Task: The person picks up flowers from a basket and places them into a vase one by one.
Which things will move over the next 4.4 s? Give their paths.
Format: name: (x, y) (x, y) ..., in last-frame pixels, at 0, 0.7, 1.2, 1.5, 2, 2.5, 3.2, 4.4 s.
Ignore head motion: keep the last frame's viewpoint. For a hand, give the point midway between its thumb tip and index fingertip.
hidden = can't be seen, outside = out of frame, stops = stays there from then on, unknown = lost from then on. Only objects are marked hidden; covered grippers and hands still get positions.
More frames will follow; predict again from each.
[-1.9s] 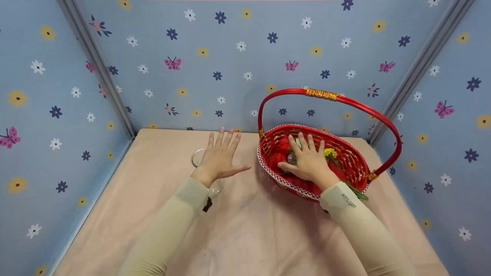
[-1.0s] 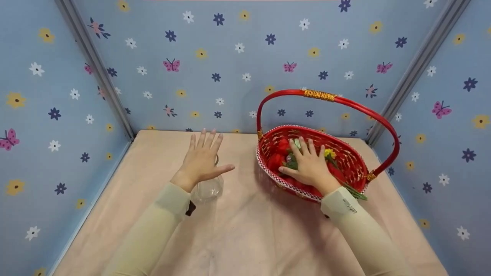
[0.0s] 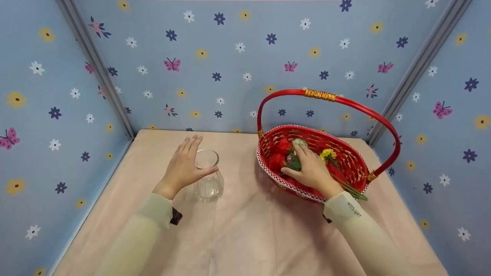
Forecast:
clear glass vase: (208, 179) (208, 179) (208, 179) (208, 179) (208, 175) (208, 174) (208, 175) (221, 181)
left hand: (204, 149) (196, 158) unknown
right hand: (282, 152) (282, 162) (283, 169) (284, 174) (285, 180) (288, 185) stops

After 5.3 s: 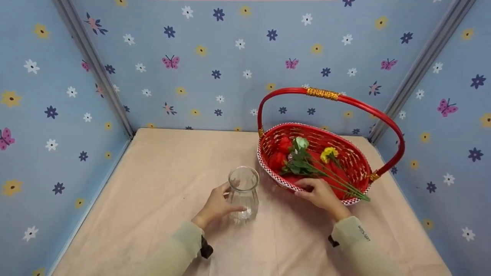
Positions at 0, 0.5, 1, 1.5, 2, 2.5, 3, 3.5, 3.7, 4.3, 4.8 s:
clear glass vase: (243, 194) (250, 199) stops
left hand: (238, 191) (245, 197) stops

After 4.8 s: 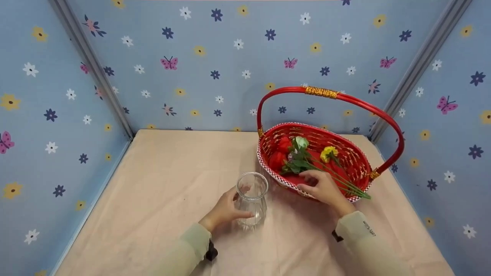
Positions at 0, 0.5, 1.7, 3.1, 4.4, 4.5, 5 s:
right hand: (292, 178) (298, 171) (312, 163) (318, 170) stops

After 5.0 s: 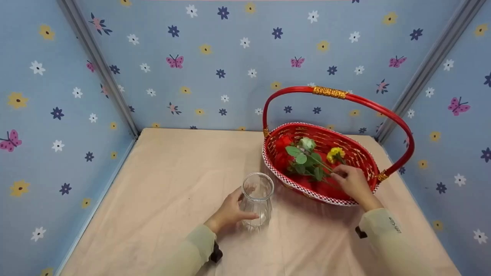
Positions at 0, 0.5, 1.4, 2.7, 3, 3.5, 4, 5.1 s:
red rose with leafy stem: (309, 157) (305, 154) (296, 154) (285, 152) (281, 148) (279, 143) (284, 138) (276, 116)
right hand: (325, 171) (322, 169) (311, 166) (304, 166) (298, 164) (290, 166) (286, 162) (266, 143)

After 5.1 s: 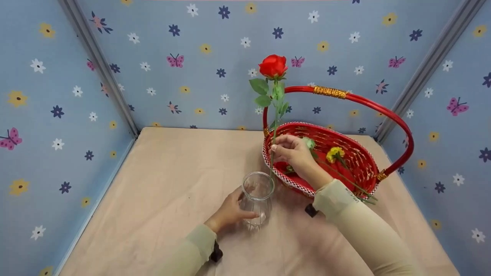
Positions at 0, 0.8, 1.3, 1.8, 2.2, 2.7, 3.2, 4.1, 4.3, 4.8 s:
red rose with leafy stem: (276, 115) (265, 128) (255, 135) (248, 145) (246, 150) (245, 165) stops
right hand: (267, 142) (258, 155) (252, 162) (248, 170) (247, 174) (249, 174) (255, 172) (270, 171) (274, 171) (285, 170)

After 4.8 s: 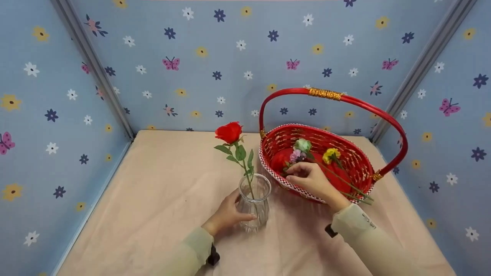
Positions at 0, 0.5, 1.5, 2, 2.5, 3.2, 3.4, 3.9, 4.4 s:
right hand: (281, 172) (289, 172) (303, 168) (311, 164) (317, 162) (319, 170) (318, 174) (317, 178) (316, 180)

